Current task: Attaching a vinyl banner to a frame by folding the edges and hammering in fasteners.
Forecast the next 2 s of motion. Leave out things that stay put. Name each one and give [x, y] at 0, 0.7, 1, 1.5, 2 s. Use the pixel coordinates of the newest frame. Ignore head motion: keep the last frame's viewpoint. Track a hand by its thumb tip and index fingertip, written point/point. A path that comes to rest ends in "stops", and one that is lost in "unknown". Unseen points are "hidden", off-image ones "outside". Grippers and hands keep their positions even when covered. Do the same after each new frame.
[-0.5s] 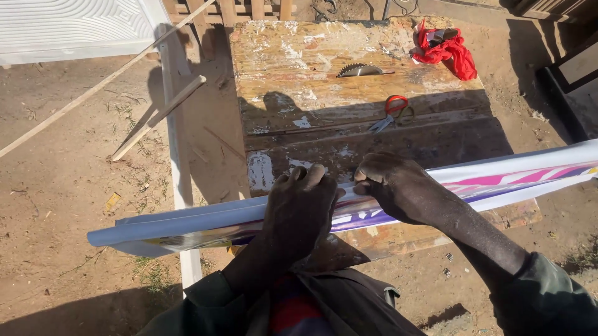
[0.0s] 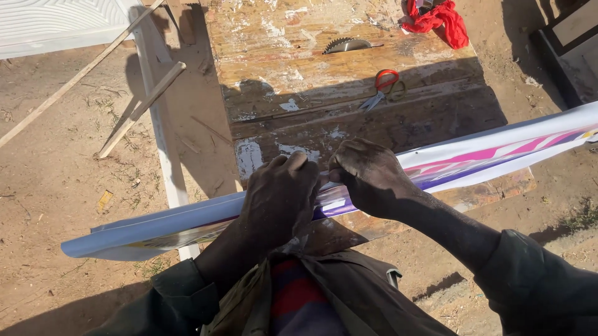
printed vinyl banner on frame: [336, 198] [350, 191] [364, 188] [338, 193] [362, 199]
dark metal hammer: hidden hidden [382, 152] [360, 143] [448, 113]
left hand: [319, 178]/[310, 182] [326, 188]/[297, 182] [333, 205]/[307, 206] [336, 195]/[319, 201] [328, 191]/[310, 193]
right hand: [327, 171]/[340, 177] [352, 161]/[361, 167] [402, 141]/[409, 136] [376, 148]/[367, 141] [468, 141]/[430, 172]

